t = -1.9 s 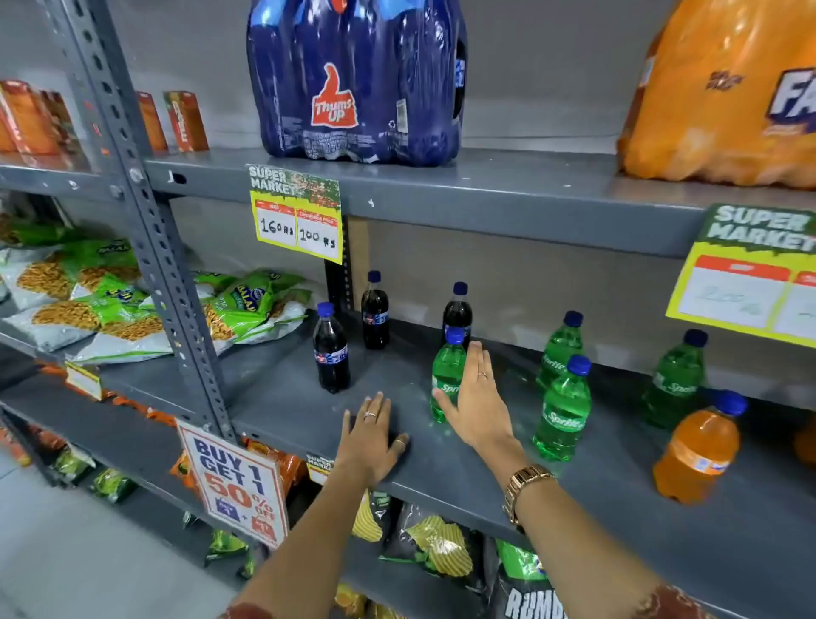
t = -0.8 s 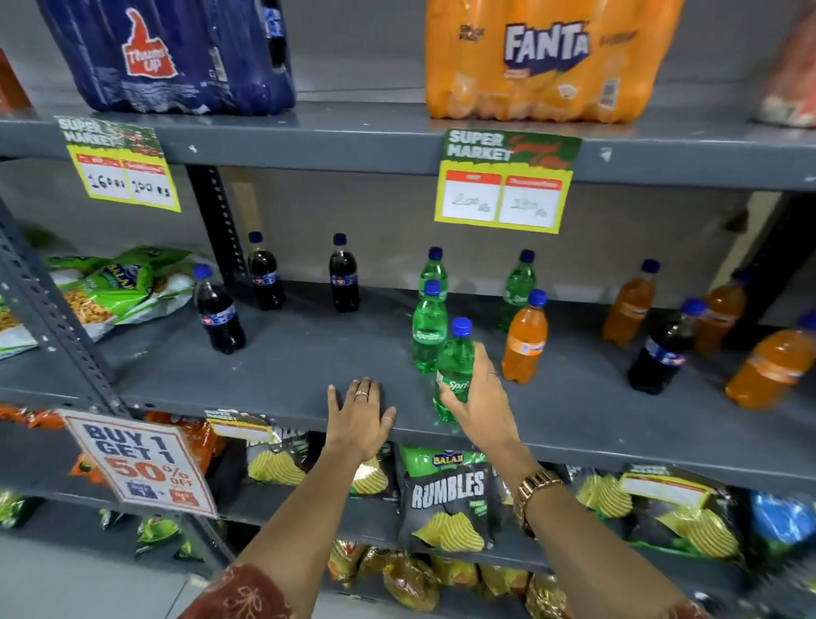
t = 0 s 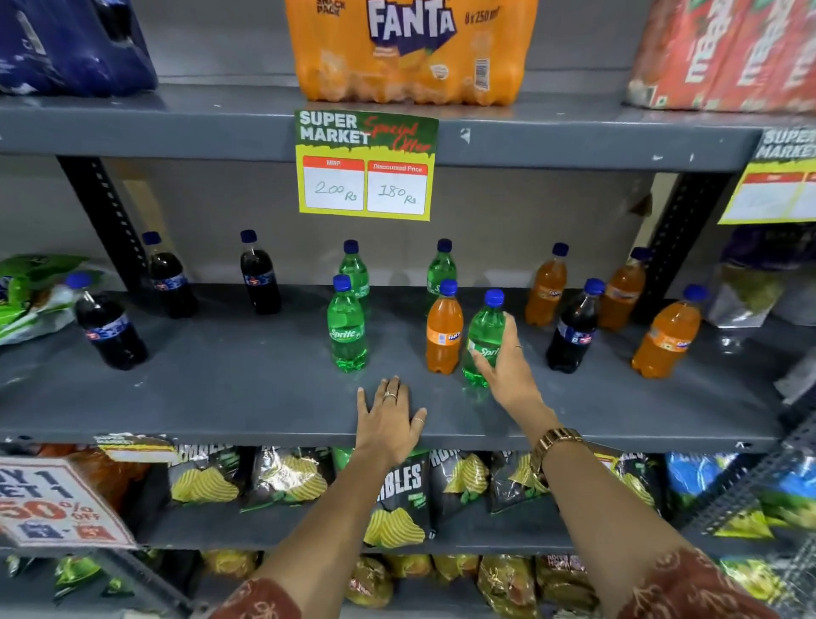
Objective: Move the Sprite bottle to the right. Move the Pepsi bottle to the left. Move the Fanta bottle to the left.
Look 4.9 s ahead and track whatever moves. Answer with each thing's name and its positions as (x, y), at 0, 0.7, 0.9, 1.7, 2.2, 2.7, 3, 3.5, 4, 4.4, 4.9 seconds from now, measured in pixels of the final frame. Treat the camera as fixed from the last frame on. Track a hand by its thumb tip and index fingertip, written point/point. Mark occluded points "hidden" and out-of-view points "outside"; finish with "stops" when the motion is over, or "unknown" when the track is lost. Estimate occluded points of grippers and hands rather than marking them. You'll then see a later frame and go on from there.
dark Pepsi bottle: (575, 328) (575, 328) (576, 319) (556, 341) (462, 361) (325, 349) (275, 330) (239, 322) stops
left hand: (421, 405)/(402, 377) (423, 400)/(406, 374) (447, 403)/(429, 374) (450, 402)/(432, 371) (351, 410)/(329, 378) (253, 410)/(225, 372) (253, 413)/(217, 364) (250, 414)/(212, 363) (252, 410)/(216, 367) (307, 410)/(283, 380) (366, 412)/(348, 380)
right hand: (474, 352)/(499, 313) (521, 343)/(545, 311) (557, 339)/(572, 320) (535, 358)/(579, 331) (432, 383)/(467, 348) (297, 368)/(335, 332) (247, 347)/(287, 319) (214, 340)/(256, 312) (289, 321)/(296, 308) (406, 318)/(426, 300) (421, 303)/(447, 287)

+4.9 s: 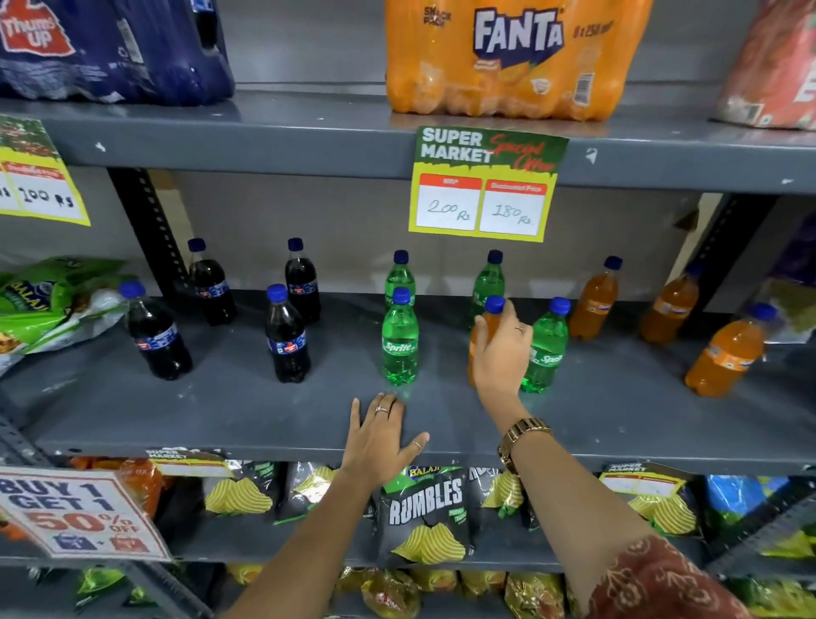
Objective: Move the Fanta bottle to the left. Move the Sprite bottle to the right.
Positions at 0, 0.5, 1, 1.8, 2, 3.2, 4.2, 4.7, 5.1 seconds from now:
green Sprite bottle: (546, 346) (546, 346) (546, 346) (546, 346) (546, 346) (500, 339) stops
orange Fanta bottle: (485, 341) (537, 375) (615, 359) (626, 341) (626, 349) stops
left hand: (425, 428)/(402, 393) (499, 440)/(473, 398) (532, 430)/(499, 386) (532, 427)/(499, 383) (529, 431)/(492, 386) (482, 431)/(448, 386) (541, 437)/(512, 397) (540, 435)/(510, 393) (524, 438)/(474, 392)
right hand: (484, 317)/(509, 301) (551, 349)/(570, 327) (633, 331)/(654, 313) (628, 332)/(649, 316) (563, 352)/(581, 332) (489, 378)/(506, 334) (601, 369)/(630, 361) (602, 383)/(650, 372) (536, 385)/(553, 379)

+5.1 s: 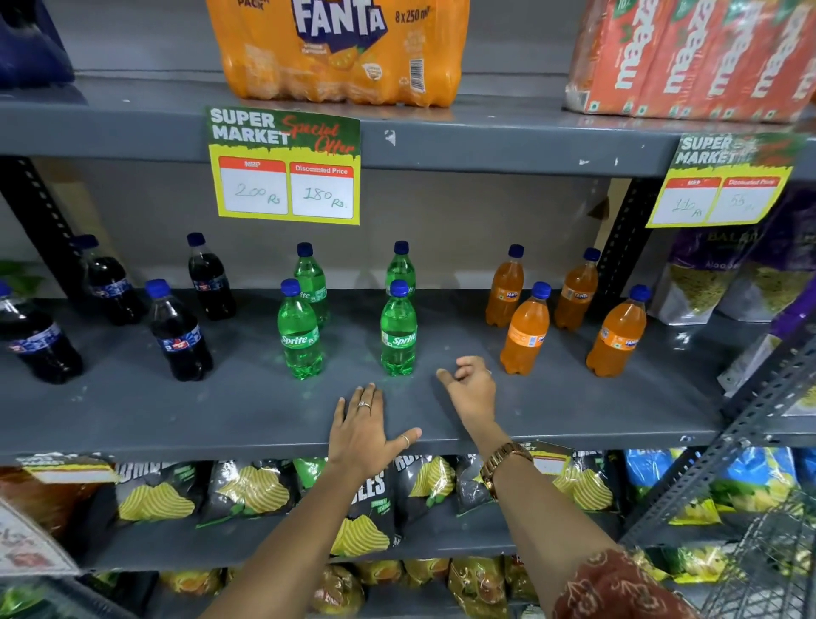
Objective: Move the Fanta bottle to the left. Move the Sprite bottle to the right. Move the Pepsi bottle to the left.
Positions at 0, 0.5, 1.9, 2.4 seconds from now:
left hand: (415, 425)/(374, 383) (390, 425)/(353, 380) (172, 430)/(132, 392) (147, 429)/(111, 387)
right hand: (435, 373)/(453, 366) (388, 365)/(406, 347) (218, 399)/(233, 381) (171, 375)/(199, 351)

